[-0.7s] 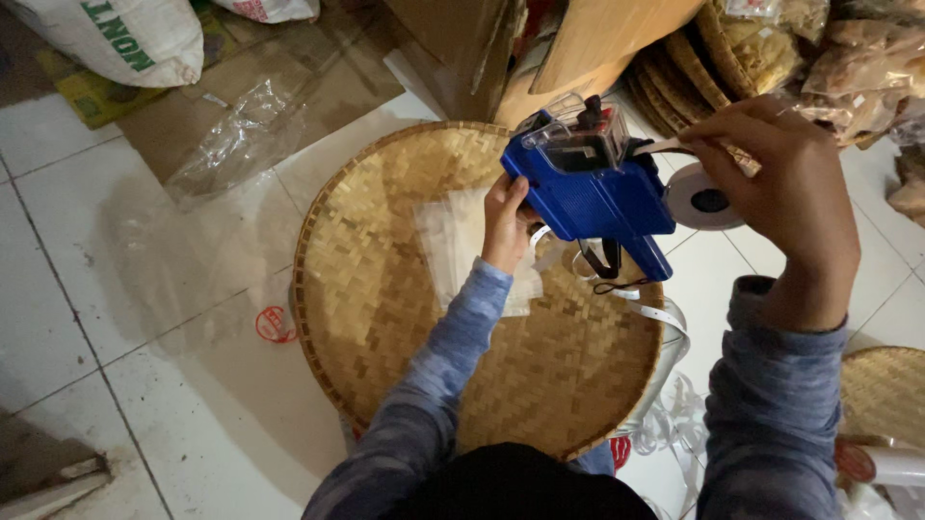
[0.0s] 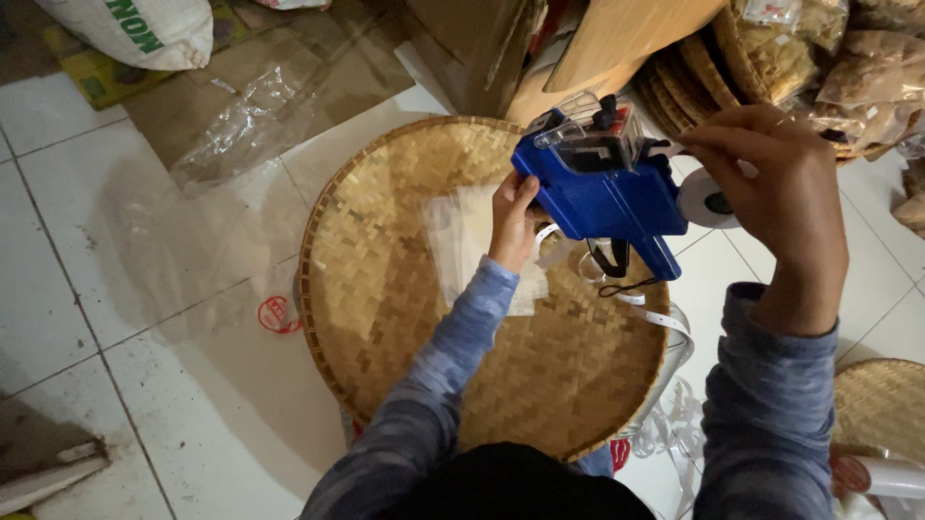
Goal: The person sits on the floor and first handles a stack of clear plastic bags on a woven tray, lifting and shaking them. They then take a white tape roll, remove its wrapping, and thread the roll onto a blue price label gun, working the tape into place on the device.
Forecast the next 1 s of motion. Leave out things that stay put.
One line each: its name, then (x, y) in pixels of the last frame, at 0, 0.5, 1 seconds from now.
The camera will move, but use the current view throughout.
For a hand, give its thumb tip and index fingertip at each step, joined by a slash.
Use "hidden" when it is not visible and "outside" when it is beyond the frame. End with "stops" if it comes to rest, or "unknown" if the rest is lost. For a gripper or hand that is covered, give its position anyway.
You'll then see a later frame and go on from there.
right hand: (698, 147)/(695, 132) (687, 155)/(690, 140) (709, 165)/(716, 137)

